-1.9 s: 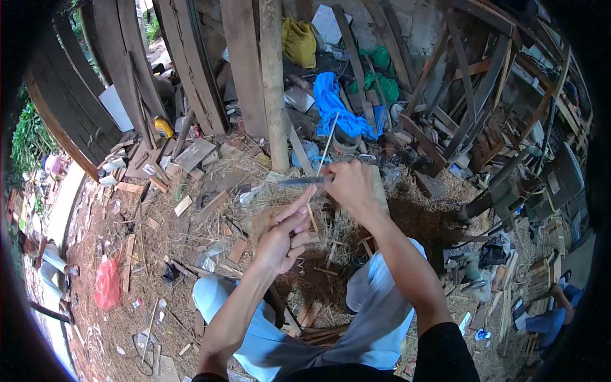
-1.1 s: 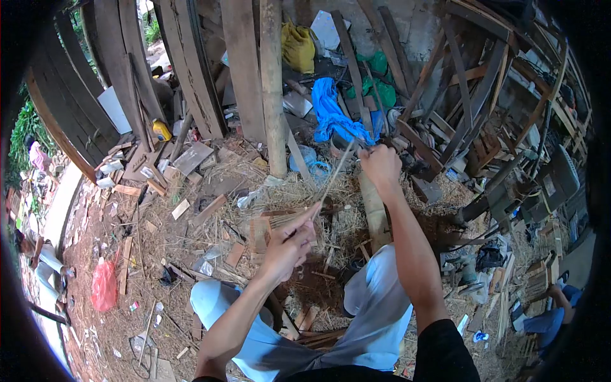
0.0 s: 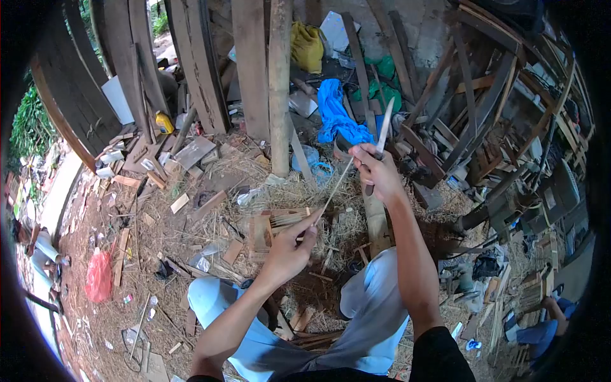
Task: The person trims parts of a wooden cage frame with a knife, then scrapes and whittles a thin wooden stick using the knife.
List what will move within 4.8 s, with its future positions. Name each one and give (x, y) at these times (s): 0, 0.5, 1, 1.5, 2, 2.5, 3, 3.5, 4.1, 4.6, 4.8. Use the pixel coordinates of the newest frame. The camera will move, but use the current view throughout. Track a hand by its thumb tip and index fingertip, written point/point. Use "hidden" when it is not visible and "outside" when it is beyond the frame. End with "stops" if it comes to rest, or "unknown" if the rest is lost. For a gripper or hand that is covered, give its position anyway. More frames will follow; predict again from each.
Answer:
knife with steel blade and dark handle: (382, 141) (321, 181) (361, 154) (304, 203) (349, 158) (328, 176) (312, 192) (362, 158) (297, 207) (363, 158) (301, 202)
thin pale wooden stick: (331, 196) (293, 238) (311, 243) (298, 237) (299, 246) (296, 245) (299, 235) (297, 235) (298, 235) (299, 237) (297, 233)
left hand: (315, 230)/(320, 213) (301, 210)/(304, 192) (321, 231)/(330, 210) (305, 212)/(309, 194) (307, 221)/(312, 198) (306, 219)/(313, 196) (306, 215)/(306, 194) (305, 214)/(310, 200) (304, 215)/(308, 202) (308, 217)/(312, 198) (303, 210)/(306, 190)
right hand: (358, 148)/(352, 152) (323, 181)/(330, 188) (363, 160)/(366, 163) (321, 191)/(320, 189) (353, 159)/(359, 160) (337, 174)/(339, 175) (326, 184)/(326, 183) (359, 167)/(363, 172) (317, 199)/(318, 196) (366, 161)/(370, 168) (318, 195)/(321, 194)

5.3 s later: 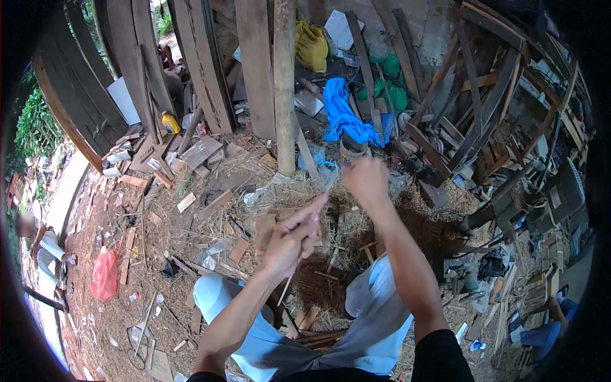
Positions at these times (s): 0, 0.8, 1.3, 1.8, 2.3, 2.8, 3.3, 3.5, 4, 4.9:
knife with steel blade and dark handle: (342, 166) (407, 139) (326, 166) (362, 150) (307, 198) (326, 176) (338, 174) (343, 158) (363, 156) (312, 195)
thin pale wooden stick: (308, 237) (341, 188) (236, 177) (320, 187) (320, 175) (320, 178) (321, 188) (324, 196) (321, 189) (323, 181)
left hand: (317, 221)/(321, 200) (317, 216)/(319, 217) (251, 180)/(257, 174) (312, 210)/(321, 206) (306, 207)/(312, 197) (310, 206)/(316, 193) (312, 212)/(317, 199) (313, 220)/(321, 207) (311, 212)/(318, 201) (309, 212)/(313, 197)
right hand: (349, 169)/(352, 171) (382, 136)/(380, 146) (313, 194)/(321, 203) (336, 157)/(326, 162) (324, 192)/(327, 192) (344, 176)/(342, 171) (344, 177)/(350, 176) (344, 172)/(349, 171) (372, 162)/(375, 161) (330, 189)/(331, 187)

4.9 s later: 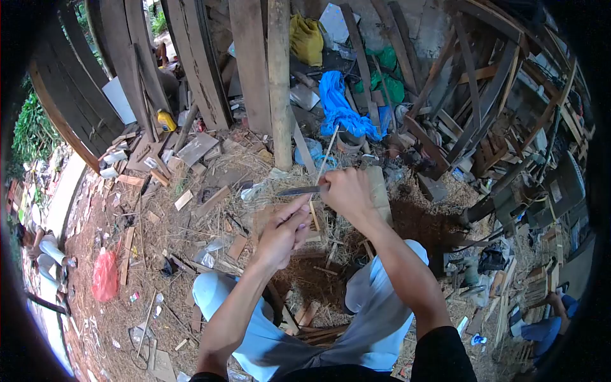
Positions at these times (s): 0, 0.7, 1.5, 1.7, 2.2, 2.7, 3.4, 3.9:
knife with steel blade and dark handle: (308, 190) (358, 149) (342, 148) (347, 155) (371, 137) (368, 144) (376, 143) (304, 195)
thin pale wooden stick: (319, 176) (315, 183) (318, 183) (324, 186) (323, 182) (311, 207) (317, 209) (310, 208)
right hand: (327, 184)/(328, 181) (370, 154)/(374, 155) (341, 161)/(345, 162) (357, 156)/(362, 157) (346, 144)/(338, 151) (329, 162)/(328, 170) (340, 153)/(340, 163) (326, 187)/(325, 185)

